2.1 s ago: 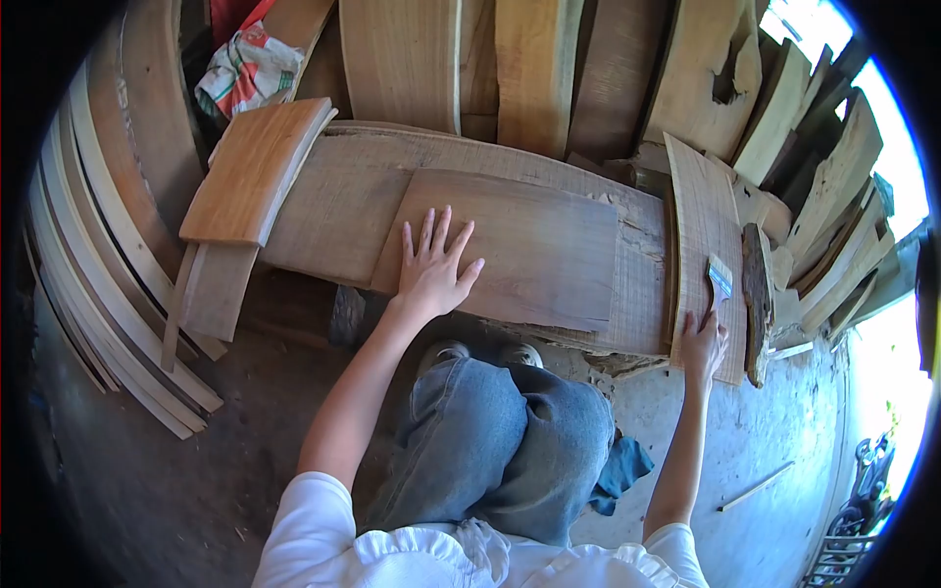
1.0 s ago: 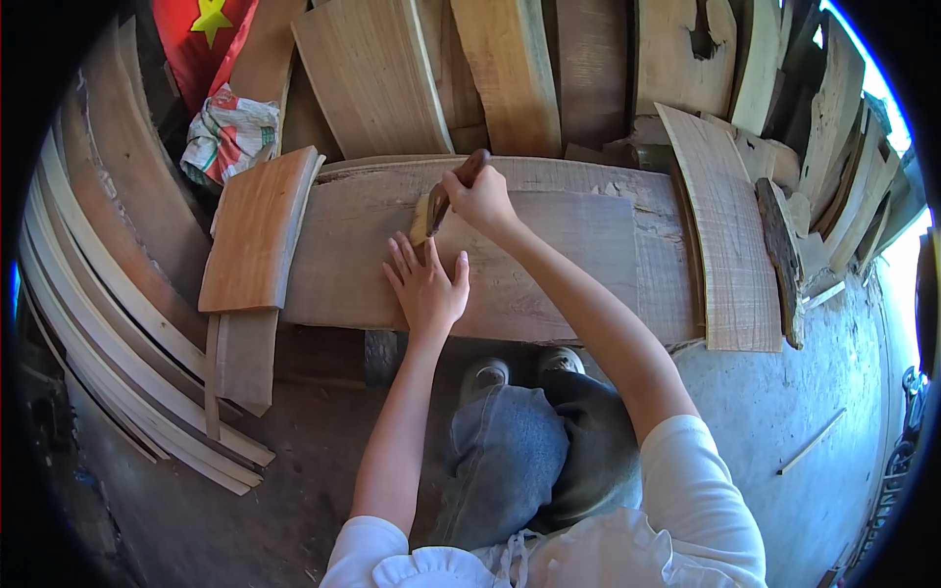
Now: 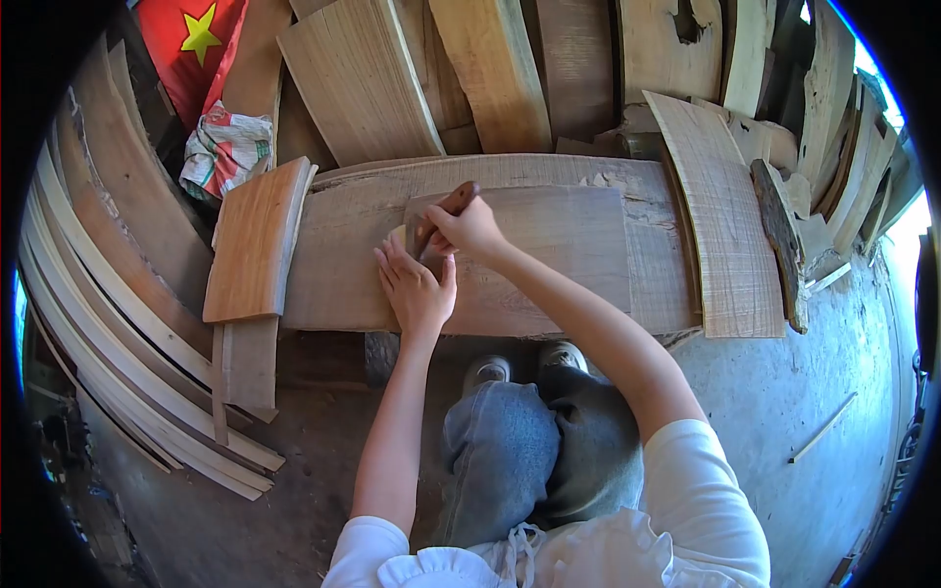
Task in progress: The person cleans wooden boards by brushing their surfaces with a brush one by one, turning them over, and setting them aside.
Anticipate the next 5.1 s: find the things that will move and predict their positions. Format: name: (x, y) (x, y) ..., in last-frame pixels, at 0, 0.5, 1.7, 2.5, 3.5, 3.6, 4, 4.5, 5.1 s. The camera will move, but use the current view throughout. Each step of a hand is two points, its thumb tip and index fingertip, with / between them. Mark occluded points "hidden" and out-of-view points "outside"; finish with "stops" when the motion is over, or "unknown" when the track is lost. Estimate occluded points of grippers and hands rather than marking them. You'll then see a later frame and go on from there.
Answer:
wooden-handled paintbrush: (438, 218) (655, 170) (603, 217) (581, 234) (563, 247) (576, 254) (449, 283) (472, 271) (384, 316)
short dark brown board: (518, 260) (518, 260) (518, 260) (504, 260) stops
left hand: (449, 257)/(392, 234) (453, 256)/(394, 233) (458, 260)/(407, 232) (569, 218)/(579, 226) (546, 221)/(560, 236) (562, 230)/(576, 243) (423, 257)/(436, 269) (449, 243)/(465, 258) (356, 289)/(371, 305)
right hand: (432, 207)/(437, 216) (643, 157)/(653, 163) (587, 201)/(600, 207) (620, 237)/(617, 254) (630, 235)/(629, 220) (624, 236)/(624, 217) (598, 236)/(594, 220) (607, 234)/(601, 220) (616, 232)/(604, 220)

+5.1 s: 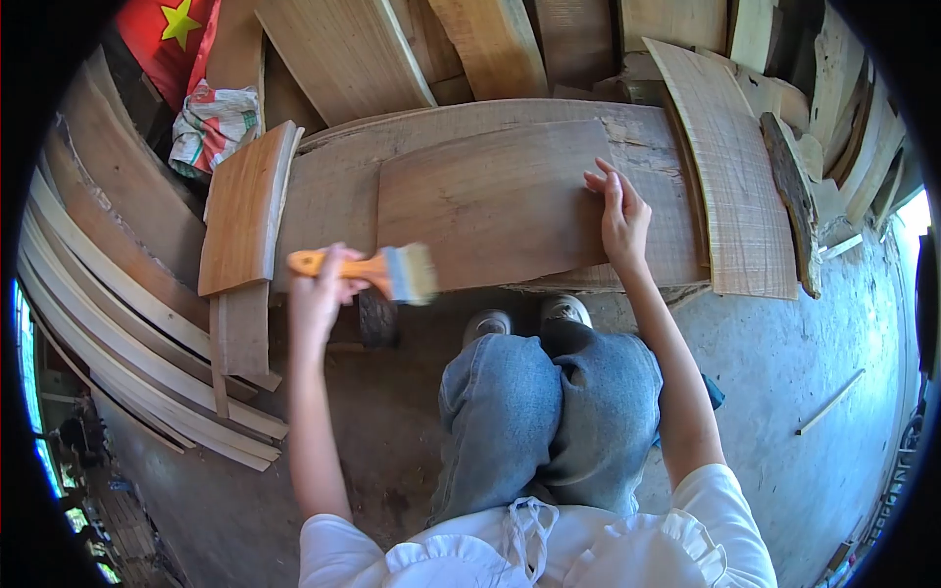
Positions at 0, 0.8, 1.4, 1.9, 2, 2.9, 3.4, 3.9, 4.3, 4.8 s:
wooden-handled paintbrush: (368, 270) (677, 162) (663, 205) stops
short dark brown board: (496, 204) (493, 205) (500, 206) (481, 212) (479, 224) (296, 205) (231, 221) (227, 213) (225, 215) (238, 213)
left hand: (337, 245)/(355, 260) (674, 196)/(695, 183) (488, 226)/(481, 178) (402, 284)/(392, 279) (384, 309)/(397, 300) (250, 290)/(259, 276) (225, 269)/(231, 270) (225, 255)/(238, 260) (226, 260)/(243, 271) (230, 265)/(243, 280)
right hand: (613, 175)/(601, 163) (590, 189)/(586, 180) (603, 195)/(603, 175) (580, 195)/(595, 168) (580, 196)/(595, 169) (589, 199)/(619, 165) (575, 202)/(601, 162) (582, 196)/(603, 160) stops

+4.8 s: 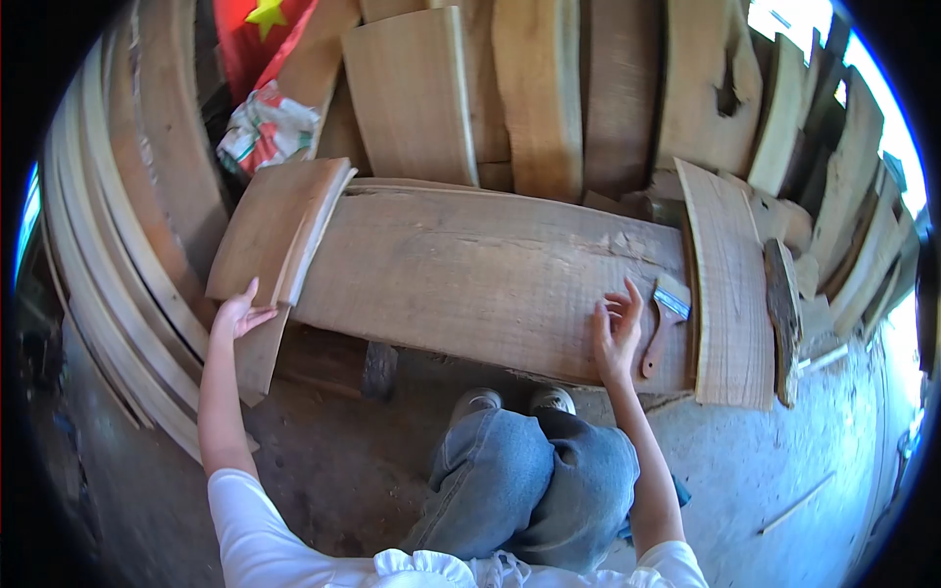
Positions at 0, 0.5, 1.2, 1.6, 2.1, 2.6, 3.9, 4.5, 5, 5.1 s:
wooden-handled paintbrush: (665, 322) (665, 322) (665, 322) (665, 322) (665, 322) hidden hidden (678, 318) (740, 342) (746, 352)
long light grained board: (729, 284) (729, 284) (729, 284) (734, 295) (723, 296) (675, 295) (533, 316) (516, 323) (505, 315) (508, 310)
left hand: (254, 275)/(259, 294) (254, 274)/(260, 295) (256, 284)/(262, 302) (255, 284)/(262, 303) (255, 283)/(264, 303) (255, 284)/(263, 306) (415, 353)/(453, 330) (414, 353)/(452, 337) (419, 348)/(454, 330) (429, 350)/(458, 327)
right hand: (600, 306)/(626, 280) (593, 309)/(621, 282) (743, 399)/(763, 413) (738, 378)/(730, 378) (710, 365)/(710, 362) (718, 376)/(714, 369) (721, 322)/(677, 322) (664, 359)/(676, 325) (729, 374)/(736, 353) (738, 384)/(744, 360)

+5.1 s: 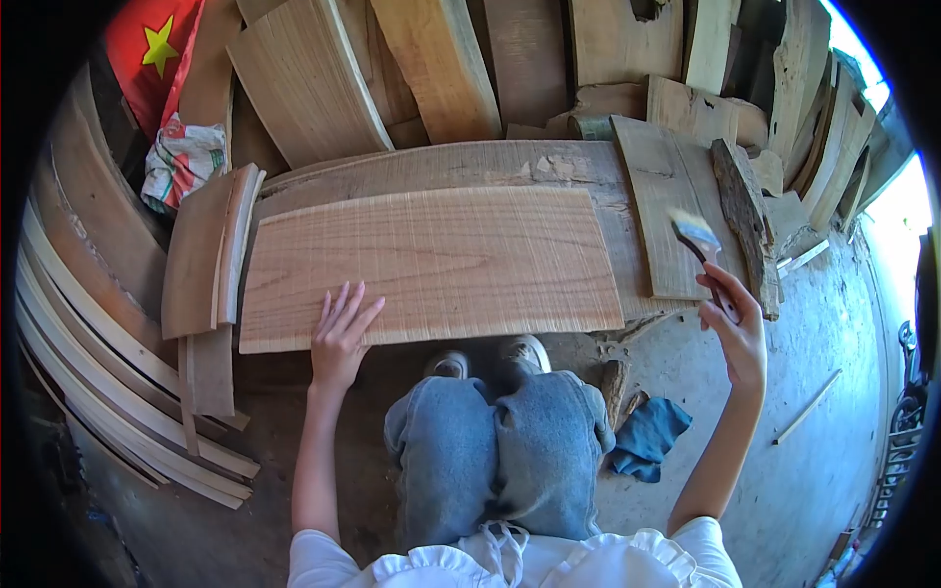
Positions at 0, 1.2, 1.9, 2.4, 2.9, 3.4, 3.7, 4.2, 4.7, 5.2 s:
wooden-handled paintbrush: (707, 262) (617, 181) (575, 166) (549, 214) (548, 241) (533, 150) (471, 250) (536, 182) (338, 189) (421, 197)
long light grained board: (432, 268) (401, 263) stops
left hand: (361, 330)/(380, 300) (446, 256)/(436, 226) unknown
right hand: (704, 300)/(707, 271) (612, 155)/(619, 174) (563, 135)/(575, 159) (524, 166)/(543, 176) (507, 203)/(537, 217) (500, 151)/(509, 150) (437, 253)/(448, 234) (588, 204)/(568, 223) (573, 208)/(559, 230) (570, 211)/(560, 231)

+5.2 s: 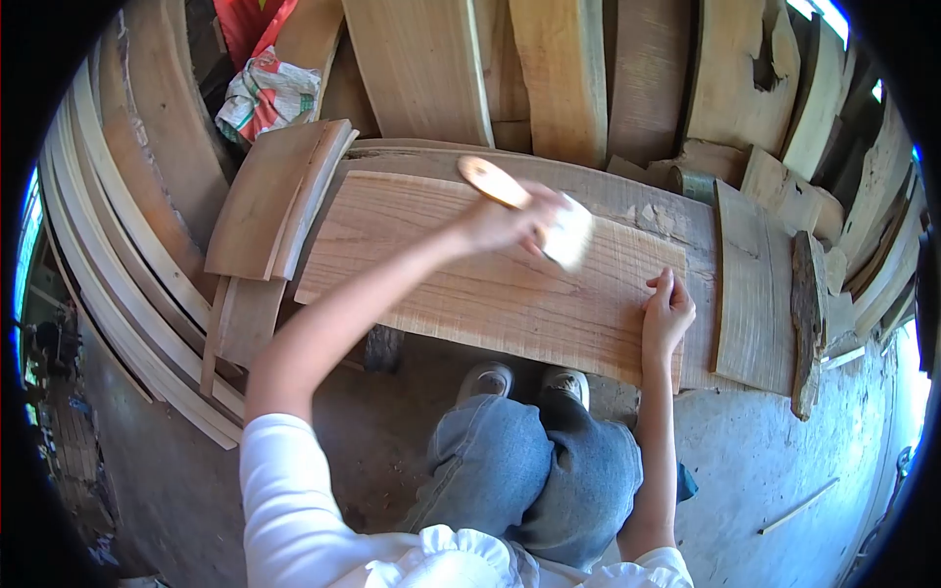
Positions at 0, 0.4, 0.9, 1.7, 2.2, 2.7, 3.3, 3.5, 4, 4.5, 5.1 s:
wooden-handled paintbrush: (529, 210) (410, 167) (475, 196) (441, 199) (324, 170) (325, 203) (618, 267) (623, 263) (324, 186) (639, 266) (286, 239)
left hand: (553, 204)/(561, 208) (422, 159)/(430, 166) (499, 190)/(505, 196) (458, 184)/(462, 197) (342, 166)/(338, 181) (338, 190)/(338, 184) (631, 245)/(643, 261) (639, 253)/(638, 267) (324, 176)/(318, 185) (638, 231)/(648, 262) (284, 210)/(282, 230)
right hand: (669, 270)/(652, 286) (668, 270)/(650, 287) (664, 269)/(650, 287) (665, 269)/(649, 285) (658, 268)/(645, 285) (660, 266)/(647, 283) (695, 273)/(673, 294) (687, 272)/(670, 289) (681, 270)/(666, 285) (696, 277)/(677, 290) (683, 273)/(665, 287)

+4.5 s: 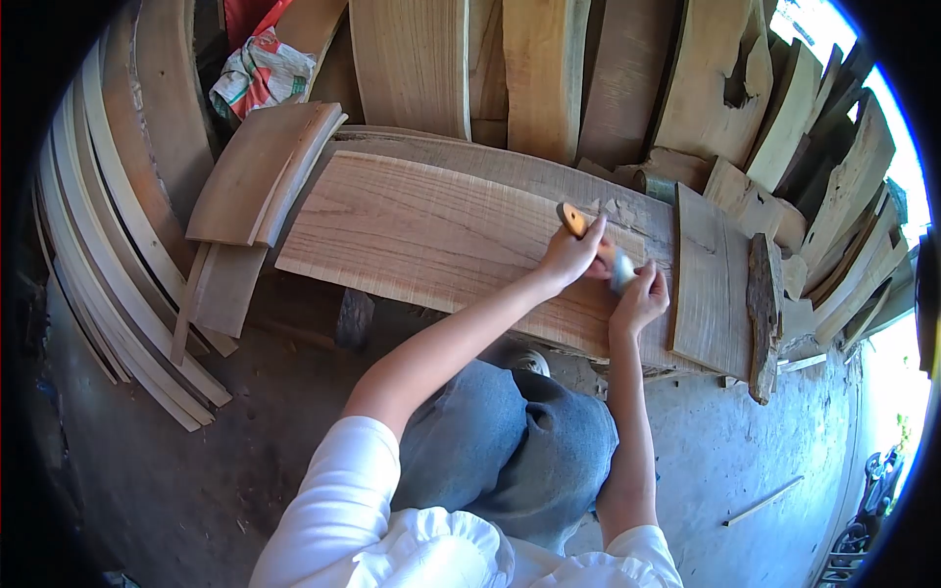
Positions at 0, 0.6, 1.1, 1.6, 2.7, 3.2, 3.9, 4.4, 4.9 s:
wooden-handled paintbrush: (601, 247) (271, 209) (589, 274) (388, 251) (467, 287) (269, 247) (435, 250) (262, 287) (299, 302)
left hand: (601, 215)/(610, 245) (273, 180)/(268, 200) (603, 258)/(593, 273) (384, 223)/(393, 241) (468, 262)/(472, 276) (272, 223)/(272, 237) (434, 222)/(437, 238) (266, 285)/(256, 298) (302, 267)/(293, 282)
right hand: (654, 261)/(636, 273) (642, 258)/(625, 270) (656, 260)/(636, 269) (643, 257)/(625, 269) (646, 258)/(627, 270) (638, 256)/(621, 271) (639, 256)/(622, 271) (656, 266)/(640, 274) (613, 365)/(613, 326)

